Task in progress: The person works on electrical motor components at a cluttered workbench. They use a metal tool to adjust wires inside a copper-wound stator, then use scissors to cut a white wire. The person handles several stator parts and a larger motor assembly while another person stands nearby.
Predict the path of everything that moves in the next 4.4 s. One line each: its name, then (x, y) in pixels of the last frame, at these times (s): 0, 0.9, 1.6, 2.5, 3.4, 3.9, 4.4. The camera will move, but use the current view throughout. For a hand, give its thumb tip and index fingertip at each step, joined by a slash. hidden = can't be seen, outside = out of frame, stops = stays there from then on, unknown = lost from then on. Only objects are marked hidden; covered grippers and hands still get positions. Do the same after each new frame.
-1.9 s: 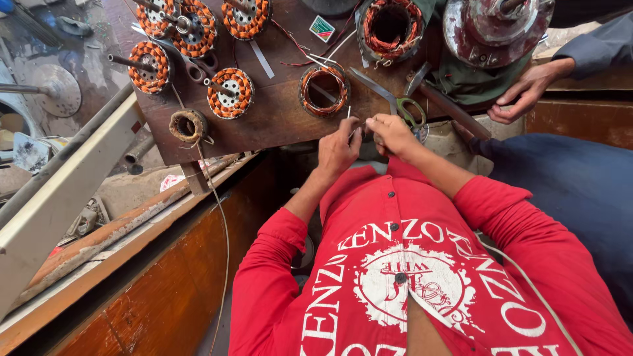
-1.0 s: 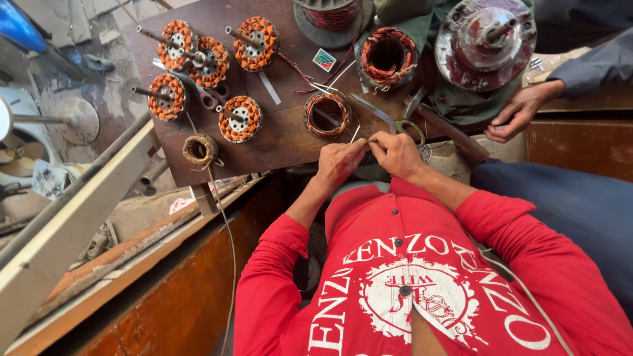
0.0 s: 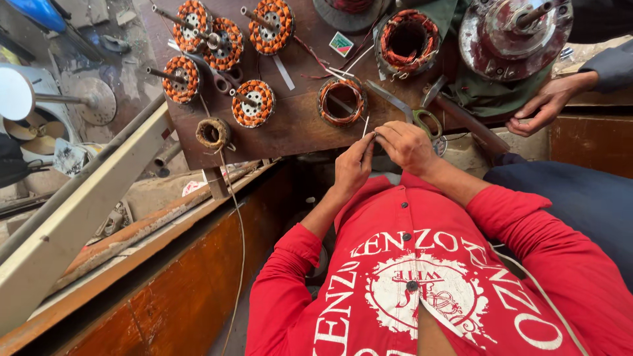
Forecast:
white insulating sleeves: (366, 126) (356, 121) (365, 137) (360, 138) (358, 128) stops
left hand: (372, 146)/(372, 134) (367, 157)/(357, 131) (362, 170)/(368, 151) (354, 154)/(362, 154) (354, 142)/(358, 139) stops
right hand: (378, 141)/(379, 130) (372, 137)/(376, 145) (370, 134)/(367, 133) (368, 128)/(365, 124) (362, 127)/(360, 123) stops

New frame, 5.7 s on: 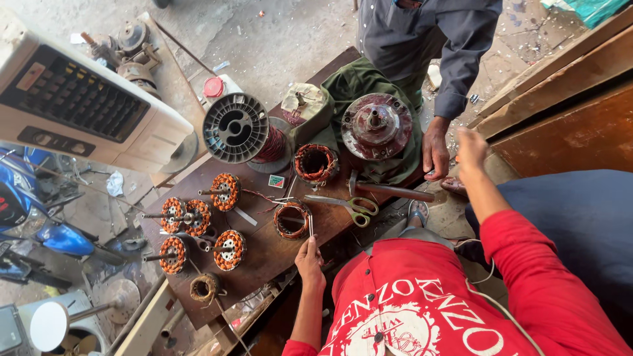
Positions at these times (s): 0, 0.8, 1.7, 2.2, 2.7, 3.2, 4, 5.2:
white insulating sleeves: (311, 225) (304, 226) (299, 246) hidden hidden hidden hidden hidden
left hand: (311, 240)/(317, 236) (303, 241)/(303, 239) (298, 243)/(296, 246) (298, 227)/(294, 237) (299, 219)/(299, 227) (289, 231)/(279, 230) (291, 232)/(275, 233) (290, 231)/(274, 232)
right hand: (460, 129)/(459, 131) (330, 225)/(316, 223) (308, 242)/(300, 238) (294, 204)/(295, 199) (299, 203)/(297, 191) (298, 228)/(287, 217) (307, 238)/(302, 232) (294, 206)/(287, 199)

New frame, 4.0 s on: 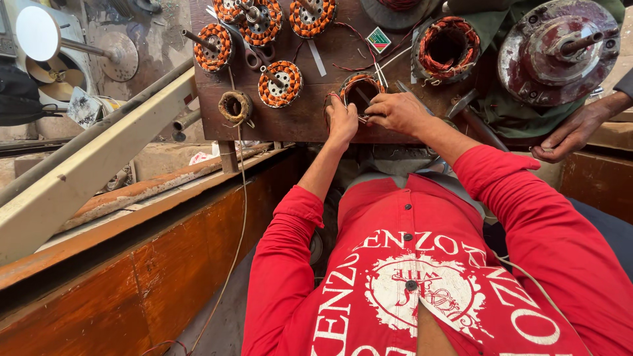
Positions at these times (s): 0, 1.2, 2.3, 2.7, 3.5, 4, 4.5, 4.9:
small copper-wound stator ring: (362, 95) (362, 94) (363, 98) (361, 96) (348, 66) (345, 53) (360, 105) (356, 104)
left hand: (352, 103)/(332, 93) (352, 102)/(333, 91) (351, 105)/(334, 94) (350, 103)/(330, 92) (337, 74)/(326, 51) (328, 69)/(322, 43) (341, 101)/(342, 80) (342, 103)/(323, 79)
right hand: (371, 123)/(368, 113) (381, 79)/(380, 65) (379, 78)/(382, 61) (375, 81)/(375, 71) (363, 48)/(365, 36) (371, 43)/(376, 32) (375, 102)/(381, 94) (379, 111)/(389, 99)

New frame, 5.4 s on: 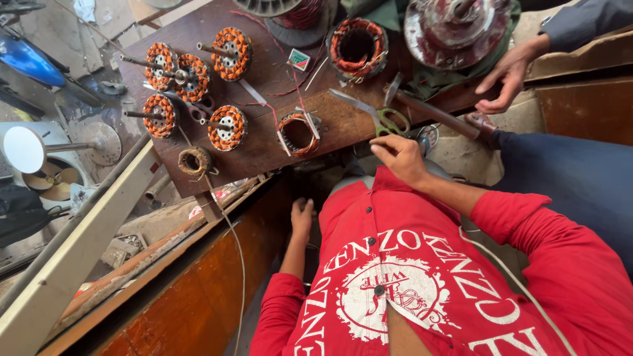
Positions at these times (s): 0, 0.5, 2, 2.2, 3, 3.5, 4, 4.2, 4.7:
left hand: (310, 198)/(306, 195) (319, 196)/(314, 196) (358, 195)/(356, 195) (353, 206)/(352, 204) (294, 205)/(294, 205) (299, 210)/(300, 209) (308, 221)/(309, 221) (312, 226)/(312, 225) (297, 226)/(295, 225)
right hand: (375, 148)/(374, 141) (387, 142)/(383, 133) (391, 143)/(387, 144) (382, 148)/(375, 135) (364, 149)/(364, 141) (342, 164)/(341, 157) (366, 165)/(366, 157) (384, 146)/(392, 136) (408, 132)/(417, 135)

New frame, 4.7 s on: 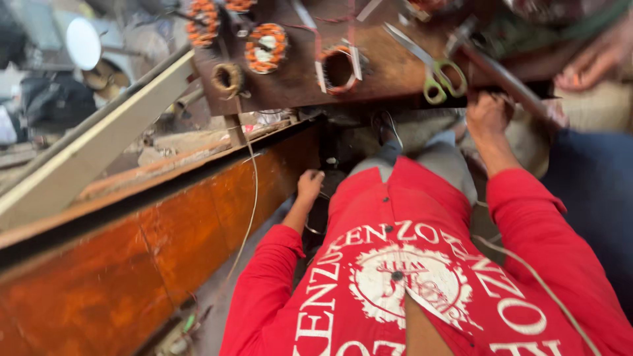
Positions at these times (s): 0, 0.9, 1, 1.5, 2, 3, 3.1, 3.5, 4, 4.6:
green-handled scissors: (432, 65) (432, 65) (432, 65) (432, 65) (432, 65) (432, 65) (432, 65) (432, 65) (432, 65) (457, 50)
wooden drawer: (500, 96) (519, 129) (519, 129) (519, 129) (519, 129) (498, 130) (497, 131) (506, 86) hidden hidden
spool of white thread: hidden (432, 145) (435, 141) outside (484, 134) (472, 121) (472, 121) hidden hidden hidden
length of white thread: hidden hidden hidden (538, 185) (489, 168) (436, 150) (429, 151) (414, 141) (391, 156) (351, 121)
left hand: (325, 169)/(323, 168) (325, 163)/(323, 161) (325, 159)/(324, 157) (519, 212)/(526, 213) (442, 172)/(473, 113) (422, 153)/(421, 154) (421, 155)/(420, 158) (399, 160)/(403, 159) (333, 152)/(338, 143) (320, 139)/(332, 136)
right hand: (473, 98)/(481, 104) (441, 153)/(444, 143) (439, 156)/(448, 139) (543, 182)/(542, 130) (485, 158)/(480, 115) (495, 151)/(507, 153) (491, 147)/(488, 146) (463, 101)/(454, 103) (409, 127)/(401, 121) (464, 78)/(470, 38)

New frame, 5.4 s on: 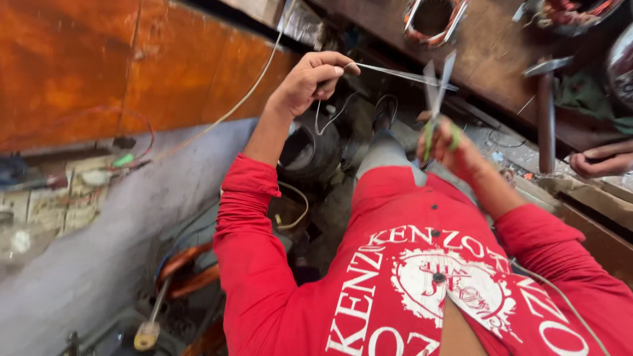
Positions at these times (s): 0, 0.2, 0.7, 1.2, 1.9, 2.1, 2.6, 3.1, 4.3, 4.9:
green-handled scissors: (435, 114) (469, 104) (462, 130) (451, 143) (445, 153) (456, 149) (469, 135) (471, 113) (487, 89) (512, 100)
length of white thread: (381, 70) (368, 76) (389, 130) (454, 119) (451, 123) (462, 118) (476, 94) (458, 119) (464, 98) (418, 112)
left hand: (339, 79)/(354, 78) (297, 93)/(307, 93) (342, 129)/(354, 126) (458, 140)/(480, 120) (449, 136)/(470, 121) (458, 130)/(476, 122) (466, 99)/(474, 100) (443, 118)/(445, 102) (458, 93)/(464, 97) (416, 102)/(420, 111)
right hand: (440, 133)/(420, 122) (475, 148)/(452, 101) (476, 163)/(453, 127) (487, 169)/(453, 156) (494, 183)/(453, 163) (508, 176)/(460, 162) (512, 151)/(466, 136) (508, 141)/(467, 125) (532, 112)/(460, 108) (492, 126)/(512, 102)

